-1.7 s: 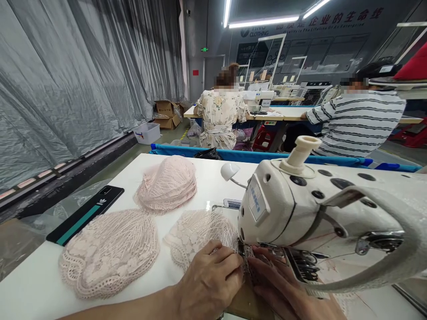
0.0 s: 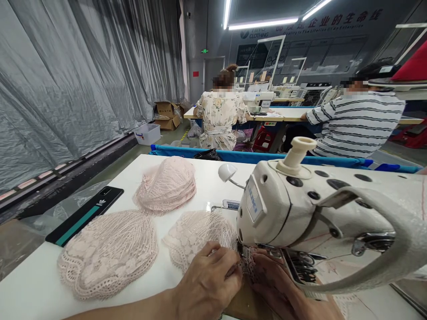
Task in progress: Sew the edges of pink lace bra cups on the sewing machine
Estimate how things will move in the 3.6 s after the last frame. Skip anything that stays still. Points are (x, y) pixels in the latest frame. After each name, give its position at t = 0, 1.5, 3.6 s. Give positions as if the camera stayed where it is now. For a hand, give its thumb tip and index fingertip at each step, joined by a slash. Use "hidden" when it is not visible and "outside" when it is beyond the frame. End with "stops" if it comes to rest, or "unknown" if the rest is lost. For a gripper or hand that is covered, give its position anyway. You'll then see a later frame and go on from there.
right hand: (278, 278)/(268, 256) (274, 282)/(269, 262) (272, 282)/(258, 263)

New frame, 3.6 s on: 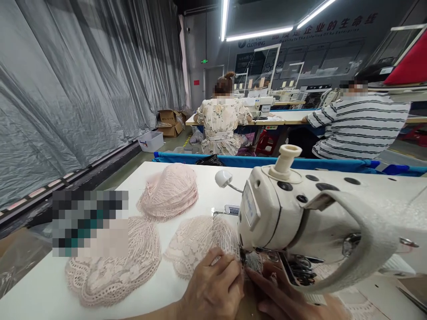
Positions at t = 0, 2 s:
pink lace bra cup with sheer lining: (207, 244) (251, 304)
left hand: (258, 274)/(259, 277) (243, 289)/(243, 302)
right hand: (276, 290)/(262, 270) (291, 296)/(267, 272)

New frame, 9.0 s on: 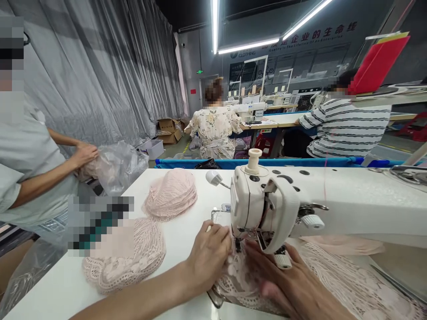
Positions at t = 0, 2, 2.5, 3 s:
pink lace bra cup with sheer lining: (239, 276) (242, 268) (239, 264) (235, 250)
left hand: (246, 242)/(246, 253) (257, 285)/(255, 296) (256, 290)/(256, 297) (268, 285)/(259, 269)

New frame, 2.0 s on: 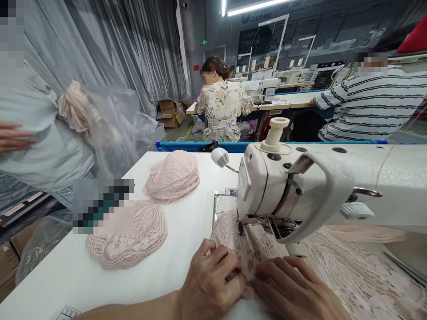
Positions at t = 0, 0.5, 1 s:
pink lace bra cup with sheer lining: (244, 251) (241, 247) (237, 234)
left hand: (259, 267)/(256, 277) (257, 272)/(257, 278) (269, 268)/(261, 252)

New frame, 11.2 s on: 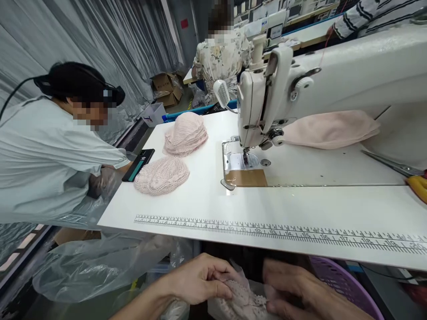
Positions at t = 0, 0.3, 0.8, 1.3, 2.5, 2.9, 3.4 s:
pink lace bra cup with sheer lining: (242, 300) (246, 302) (238, 290) (242, 293) (218, 266) (230, 285) (236, 292)
left hand: (252, 293)/(256, 291) (256, 305)/(261, 308) (243, 282)/(237, 291) (252, 298)/(247, 296) (237, 263)/(231, 259) (233, 281)/(233, 264) (246, 280)/(246, 295)

